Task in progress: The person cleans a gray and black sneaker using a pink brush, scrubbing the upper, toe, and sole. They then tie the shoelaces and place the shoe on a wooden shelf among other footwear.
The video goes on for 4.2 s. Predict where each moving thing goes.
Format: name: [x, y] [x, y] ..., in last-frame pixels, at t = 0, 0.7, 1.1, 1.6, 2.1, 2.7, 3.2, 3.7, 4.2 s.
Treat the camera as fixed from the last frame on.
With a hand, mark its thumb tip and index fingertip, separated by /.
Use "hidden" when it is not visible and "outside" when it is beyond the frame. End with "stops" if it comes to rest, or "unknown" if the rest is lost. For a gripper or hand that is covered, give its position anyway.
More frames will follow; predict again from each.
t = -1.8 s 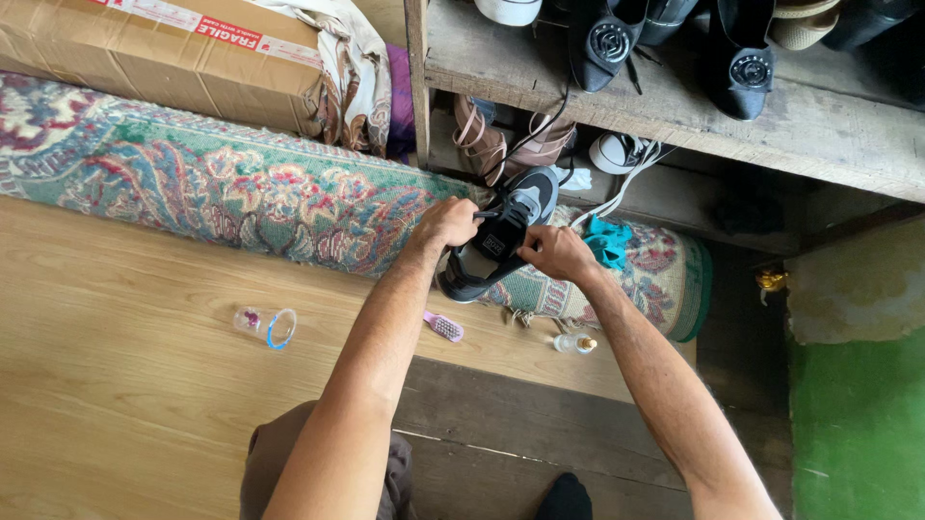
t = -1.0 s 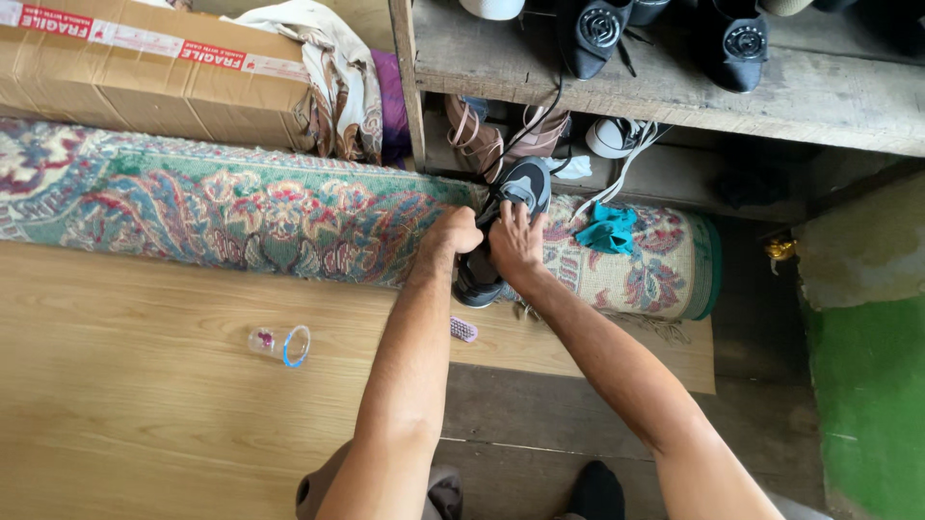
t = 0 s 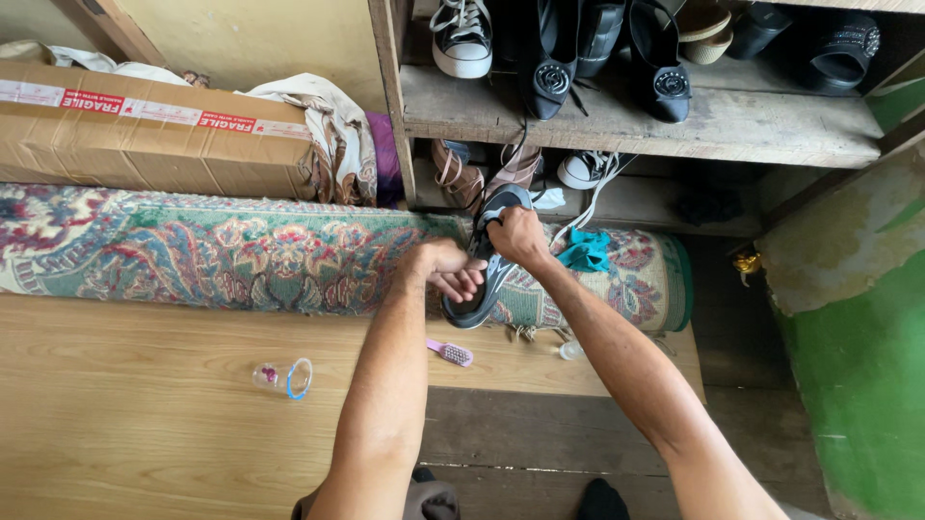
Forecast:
gray and black sneaker: [487, 260] [500, 239] [489, 207] [476, 156] [478, 148] [479, 165] [388, 245] [353, 242] [352, 266]
left hand: [484, 263]/[477, 282] [470, 176]/[496, 203] [472, 127]/[498, 156] [465, 128]/[489, 144] [478, 169]/[482, 171] [456, 165]/[460, 164] [401, 220]/[407, 231] [371, 236]/[365, 240] [362, 265]/[363, 271]
right hand: [493, 222]/[503, 226] [493, 176]/[495, 179] [485, 158]/[495, 156] [531, 107]/[546, 74] [544, 117]/[559, 66] [534, 114]/[548, 79] [435, 219]/[446, 206] [415, 320]/[409, 300] [397, 336]/[365, 324]

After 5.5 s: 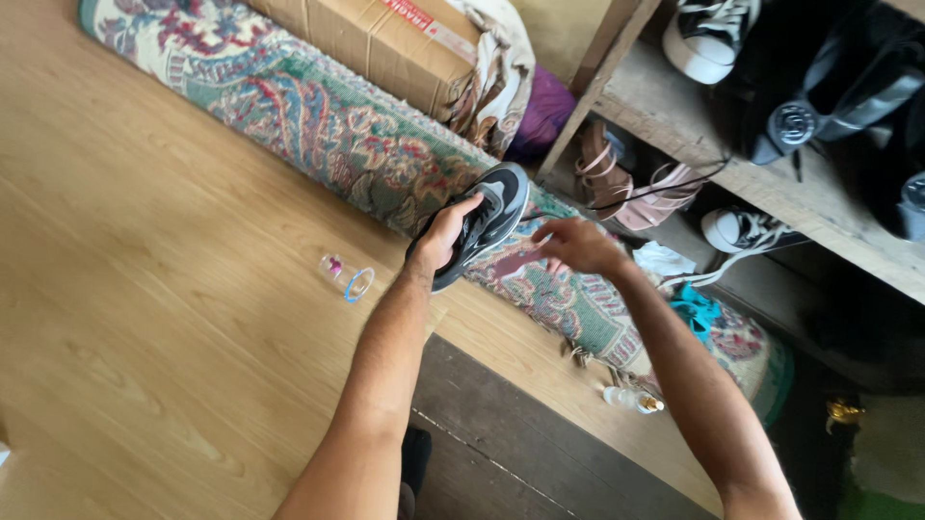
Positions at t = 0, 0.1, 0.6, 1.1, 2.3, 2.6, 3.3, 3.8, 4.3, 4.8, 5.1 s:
gray and black sneaker: [477, 225] [488, 226] [622, 186] [806, 167] outside outside outside outside outside outside outside
pink brush: [529, 257] [557, 230] [777, 134] [775, 191] outside outside outside outside outside outside outside
left hand: [480, 195]/[495, 204] [488, 185]/[509, 197] [562, 98]/[631, 144] [709, 59]/[817, 104] outside outside outside outside outside outside outside
right hand: [541, 248]/[537, 243] [582, 223]/[574, 213] [775, 205]/[760, 182] [790, 228]/[770, 260] outside outside outside outside outside outside outside

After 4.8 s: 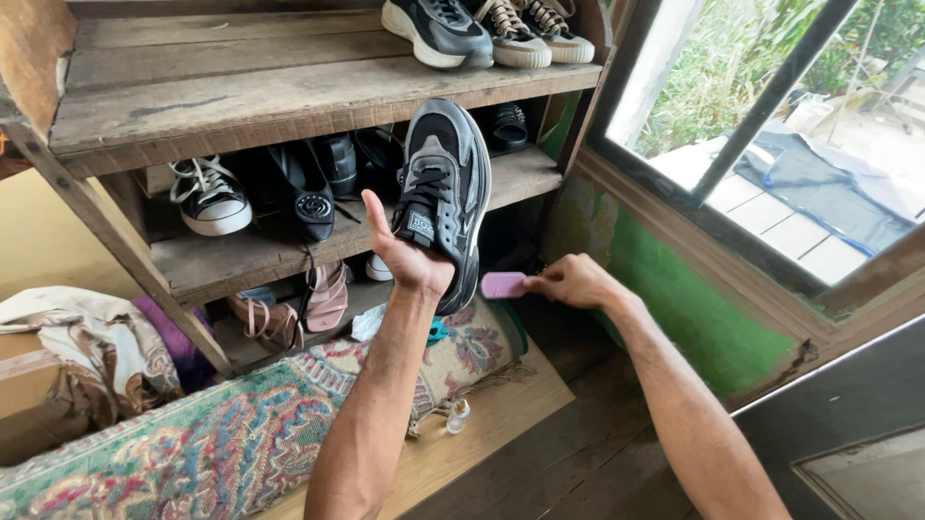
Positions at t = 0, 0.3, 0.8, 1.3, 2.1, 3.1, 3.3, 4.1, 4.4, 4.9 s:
gray and black sneaker: [441, 199] [448, 203] [420, 191] [451, 205] [460, 226] [450, 242] [446, 241] [434, 250] [421, 255] [411, 253]
pink brush: [516, 285] [514, 217] [502, 299] [489, 266] [478, 266] [519, 202] [499, 188] [494, 192] [452, 241] [546, 194]
left hand: [360, 193]/[432, 159] [362, 197]/[439, 170] [324, 201]/[410, 157] [354, 208]/[436, 182] [378, 209]/[457, 200] [441, 231]/[453, 228] [465, 247]/[437, 244] [496, 276]/[446, 254] [503, 304]/[456, 310] [486, 305]/[453, 268]
right hand: [526, 282]/[544, 291] [522, 221]/[529, 257] [511, 296]/[536, 302] [502, 266]/[523, 281] [491, 266]/[515, 275] [526, 205]/[547, 234] [510, 200]/[525, 234] [503, 204]/[521, 236] [462, 241]/[492, 255] [552, 199]/[569, 229]

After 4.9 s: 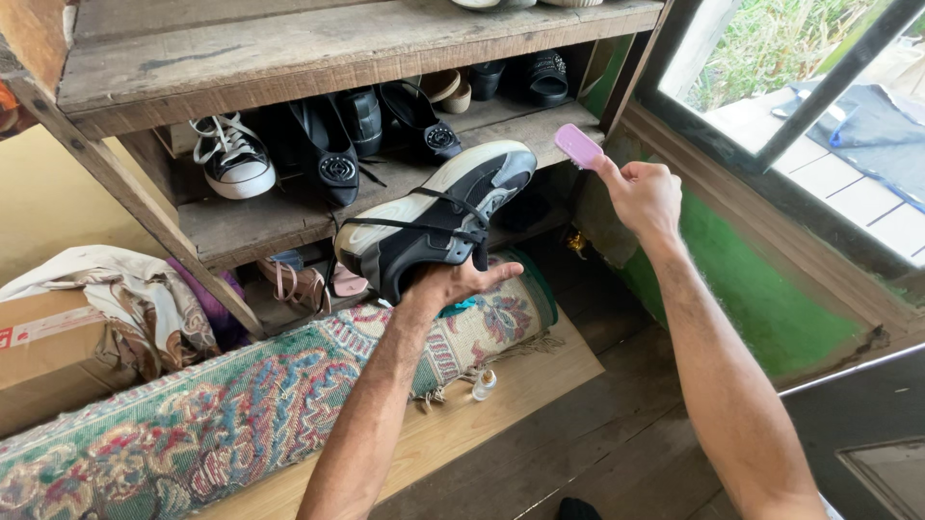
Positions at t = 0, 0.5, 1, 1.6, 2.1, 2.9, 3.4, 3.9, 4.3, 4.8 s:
gray and black sneaker: [438, 218] [447, 218] [444, 214] [476, 217] [474, 225] [471, 225] [474, 231] [472, 234] [478, 242] [481, 252]
pink brush: [588, 153] [473, 197] [588, 174] [515, 177] [555, 188] [534, 203] [551, 182] [561, 184] [531, 220] [524, 215]
left hand: [517, 276]/[482, 234] [526, 272]/[492, 225] [497, 260]/[460, 208] [511, 254]/[478, 242] [508, 252]/[465, 231] [454, 217]/[474, 218] [462, 213]/[474, 236] [467, 226]/[476, 222] [465, 225]/[481, 238] [482, 233]/[489, 247]
right hand: [595, 160]/[612, 193] [486, 201]/[520, 224] [595, 182]/[612, 215] [523, 184]/[542, 205] [560, 192]/[592, 216] [544, 206]/[572, 218] [562, 191]/[583, 214] [567, 188]/[596, 206] [544, 218]/[566, 225] [538, 215]/[568, 230]

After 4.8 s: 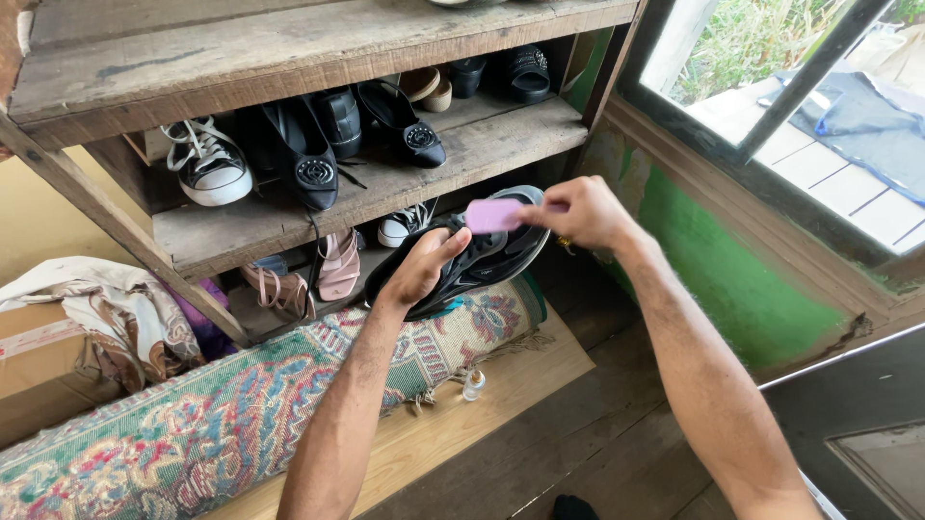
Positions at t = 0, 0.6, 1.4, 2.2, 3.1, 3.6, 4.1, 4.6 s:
gray and black sneaker: [468, 253] [459, 252] [418, 262] [373, 253] [311, 294] [298, 299] [291, 323] [265, 340]
pink brush: [510, 214] [539, 165] [451, 191] [441, 225] [352, 203] [329, 187] [283, 208] [222, 273]
left hand: [467, 234]/[477, 247] [449, 234]/[458, 249] [338, 192]/[419, 208] [270, 217]/[335, 200] [187, 269]/[286, 248] [319, 318]/[343, 340] [365, 349]/[344, 367] [275, 313]/[307, 336]
right hand: [524, 214]/[555, 228] [542, 173]/[574, 192] [468, 201]/[479, 224] [449, 246]/[456, 254] [329, 252]/[342, 256] [306, 246]/[338, 244] [271, 272]/[313, 261] [239, 265]/[284, 275]

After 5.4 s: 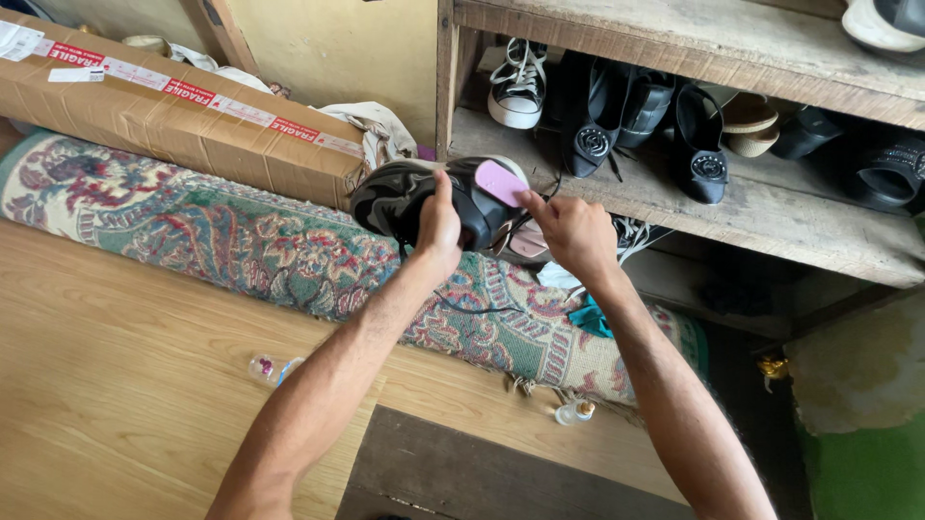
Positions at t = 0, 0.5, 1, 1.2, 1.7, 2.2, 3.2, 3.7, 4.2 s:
gray and black sneaker: [441, 207] [446, 191] [467, 201] [464, 207] [466, 205] [468, 198] [460, 226] [454, 230] [471, 254]
pink brush: [512, 188] [542, 191] [509, 204] [507, 237] [497, 214] [481, 269] [494, 243] [517, 233] [547, 223]
left hand: [434, 171]/[464, 186] [411, 126]/[439, 138] [439, 135]/[483, 160] [417, 128]/[464, 142] [419, 121]/[469, 131] [420, 120]/[470, 136] [438, 150]/[482, 176] [441, 163]/[461, 175] [487, 213]/[489, 229]
right hand: [523, 198]/[553, 234] [556, 204]/[563, 238] [519, 220]/[524, 234] [522, 243]/[523, 245] [521, 222]/[529, 227] [502, 270]/[509, 262] [522, 240]/[532, 241] [539, 236]/[554, 245] [564, 229]/[580, 248]

